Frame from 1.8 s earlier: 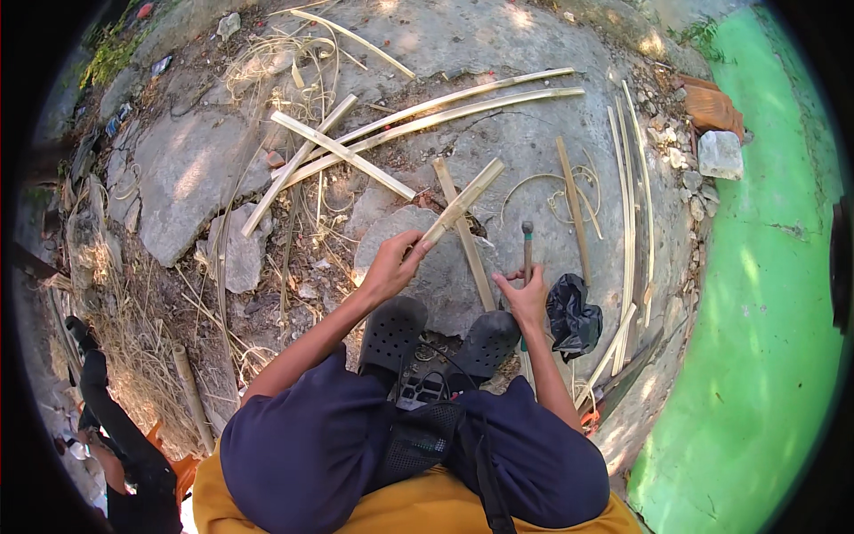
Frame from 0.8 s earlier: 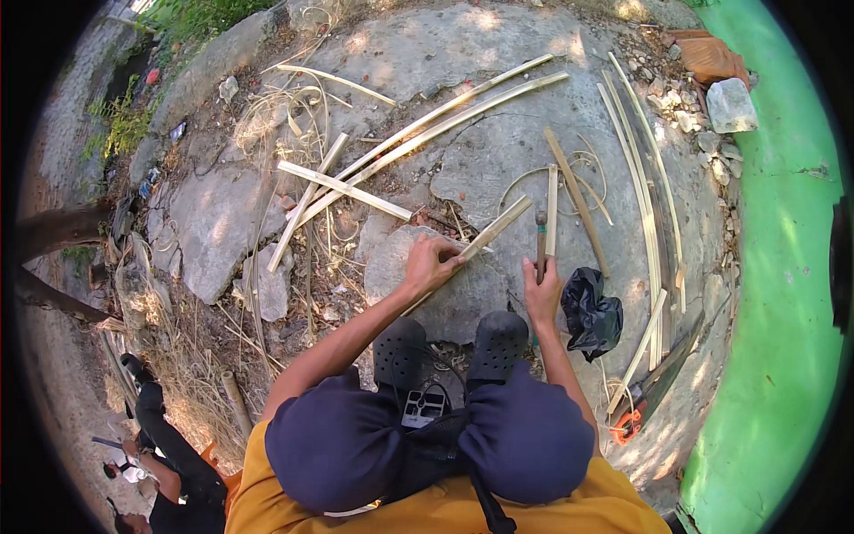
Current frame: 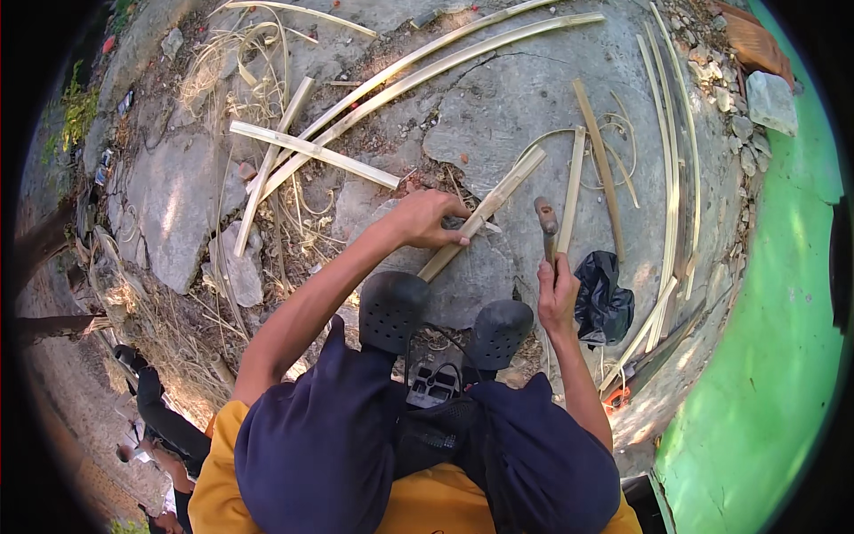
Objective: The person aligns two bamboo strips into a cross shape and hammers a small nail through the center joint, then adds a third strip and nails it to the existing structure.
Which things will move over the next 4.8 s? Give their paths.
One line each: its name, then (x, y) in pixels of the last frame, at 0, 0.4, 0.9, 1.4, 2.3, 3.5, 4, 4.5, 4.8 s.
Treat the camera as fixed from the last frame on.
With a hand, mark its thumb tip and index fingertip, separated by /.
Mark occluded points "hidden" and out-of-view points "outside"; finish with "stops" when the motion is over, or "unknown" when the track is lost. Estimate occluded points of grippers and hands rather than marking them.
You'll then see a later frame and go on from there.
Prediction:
hammer with teal grip: (550, 251) (511, 289) (511, 279) (535, 295) (523, 295) (521, 296) (523, 281) (599, 284) (591, 280)
left hand: (467, 242)/(464, 219) (466, 244)/(463, 223) (464, 237)/(463, 227) (473, 138)/(466, 119) (567, 163)/(536, 166) (566, 163)/(537, 167) (562, 167)/(539, 168) (477, 220)/(479, 206) (472, 214)/(479, 208)
right hand: (543, 257)/(544, 259) (514, 301)/(516, 284) (519, 290)/(516, 274) (531, 296)/(533, 285) (522, 291)/(524, 279) (523, 295)/(523, 283) (519, 285)/(522, 277) (589, 287)/(581, 285) (579, 285)/(574, 283)

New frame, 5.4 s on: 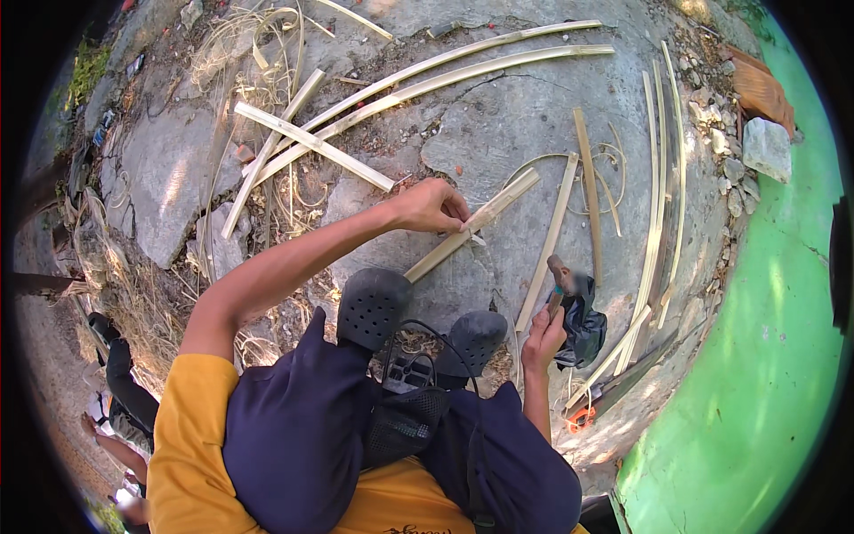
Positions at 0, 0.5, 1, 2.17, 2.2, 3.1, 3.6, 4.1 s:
hammer with teal grip: (556, 296) (500, 287) (497, 280) (563, 281) (563, 276) (567, 259) (567, 246) (567, 261)
short bamboo strip with nail: (472, 224) (466, 231) (464, 233) (472, 224) (472, 224) (473, 241) (406, 249) (403, 219)
short flat bamboo strip: (551, 240) (551, 240) (551, 240) (551, 240) (551, 240) (551, 240) (551, 240) (476, 225)
left hand: (462, 225)/(465, 218) (562, 192)/(530, 181) (558, 185)/(530, 185) (512, 164)/(491, 152) (488, 164)/(468, 154) (461, 244)/(465, 228) (391, 258)/(404, 269) (392, 222)/(393, 219)
right hand: (547, 305)/(543, 305) (499, 295)/(505, 287) (499, 291)/(502, 280) (547, 286)/(552, 284) (554, 282)/(558, 281) (539, 239)/(561, 226) (533, 237)/(550, 220) (489, 243)/(489, 227)

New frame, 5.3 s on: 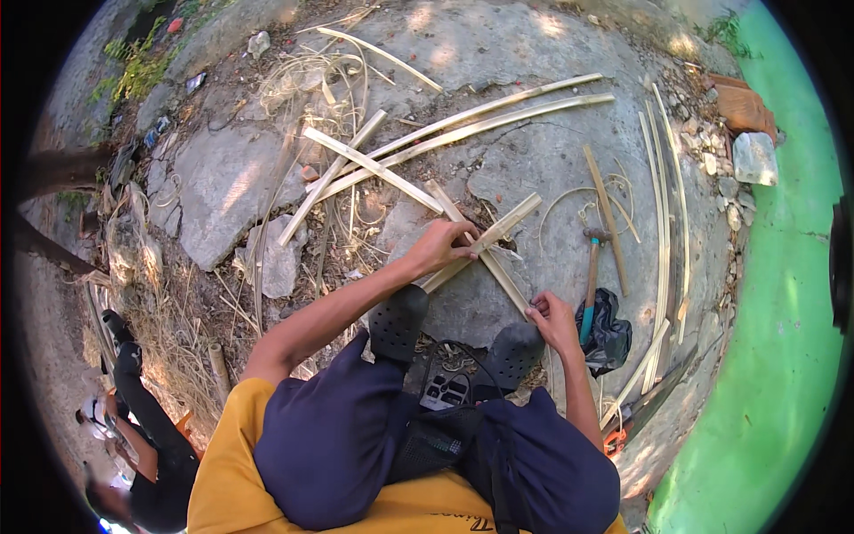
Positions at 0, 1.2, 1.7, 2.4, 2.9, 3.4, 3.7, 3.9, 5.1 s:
short bamboo strip with nail: (480, 244) (315, 171) (339, 173) (336, 165) (338, 166) (332, 160) (334, 164) stops
short flat bamboo strip: (486, 254) (392, 159) (362, 175) (370, 170) (377, 169) (377, 163) (381, 161) (371, 170) (370, 171)
left hand: (476, 252)/(476, 236) (311, 177)/(314, 168) (334, 179)/(337, 175) (329, 170)/(331, 167) (328, 173)/(330, 169) (324, 170)/(326, 165) (325, 173)/(327, 168) (328, 174)/(331, 170) (332, 173)/(334, 166)
right hand: (527, 306)/(533, 300) (432, 192)/(435, 188) (424, 197)/(424, 190) (425, 196)/(425, 192) (428, 214)/(431, 194) (411, 215)/(416, 196) (422, 213)/(423, 194) stops

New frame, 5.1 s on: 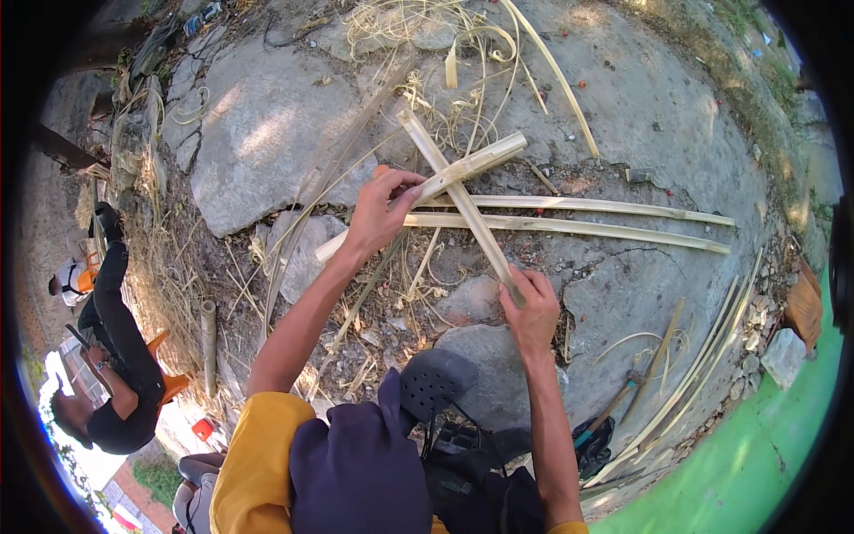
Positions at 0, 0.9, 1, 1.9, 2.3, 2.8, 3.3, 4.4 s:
short bamboo strip with nail: (430, 188) (430, 192) (431, 192) (430, 192) (431, 194) (446, 195) (528, 313) (554, 347)
short flat bamboo strip: (464, 204) (469, 204) (470, 204) (466, 203) (465, 199) (471, 206) (547, 315) (560, 359)
left hand: (416, 186)/(422, 177) (428, 189)/(429, 180) (426, 187)/(429, 182) (428, 187)/(431, 182) (429, 189)/(431, 184) (432, 195)/(435, 192) (520, 311)/(520, 309) (545, 348)/(544, 342)
right hand: (505, 285)/(513, 263) (508, 284)/(515, 264) (508, 284)/(516, 264) (476, 206)/(487, 192) (470, 195)/(475, 195) (483, 204)/(486, 203) (561, 327)/(563, 324) (569, 359)/(570, 357)

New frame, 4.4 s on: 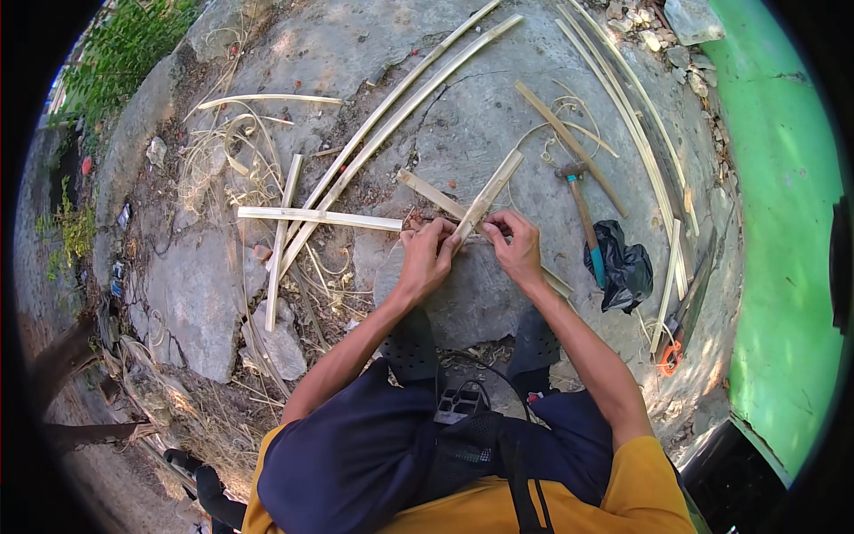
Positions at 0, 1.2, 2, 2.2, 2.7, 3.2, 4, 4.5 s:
short bamboo strip with nail: (466, 226) (288, 235) (290, 241) (289, 239) (286, 227) (290, 227) stops
short flat bamboo strip: (483, 228) (328, 212) stops
left hand: (458, 233)/(456, 231) (284, 239)/(290, 239) (283, 241)/(285, 241) (283, 239)/(286, 240) (280, 223)/(283, 226) (286, 224)/(290, 228) stops
right hand: (488, 220)/(490, 218) (318, 215)/(314, 201) stops

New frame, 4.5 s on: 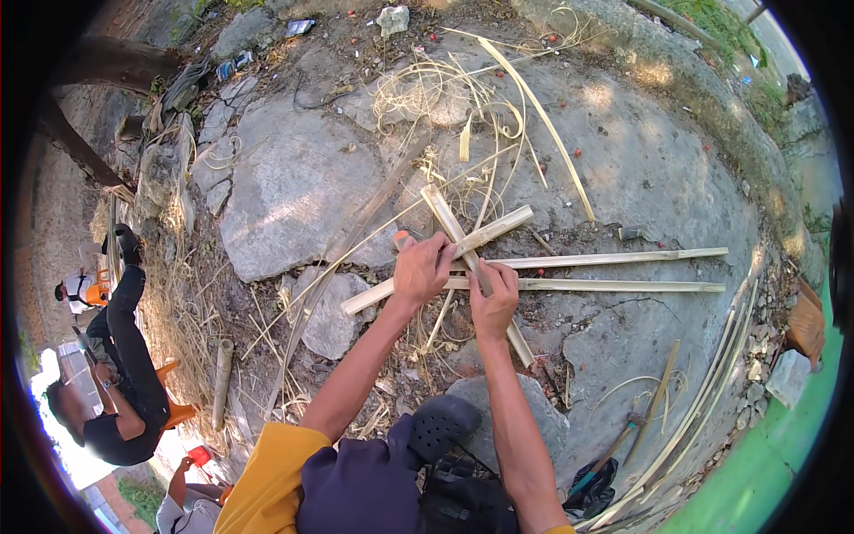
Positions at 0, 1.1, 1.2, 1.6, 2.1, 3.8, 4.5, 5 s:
hammer with teal grip: (612, 449) (612, 449) (612, 449) (612, 449) (612, 449) (633, 439) (477, 288) (482, 282)
right hand: (472, 273)/(482, 258) (469, 272)/(478, 257) (468, 273)/(477, 258) (471, 272)/(479, 258) (472, 271)/(481, 258) (622, 438)/(626, 437) (491, 305)/(492, 291) (491, 300)/(495, 285)

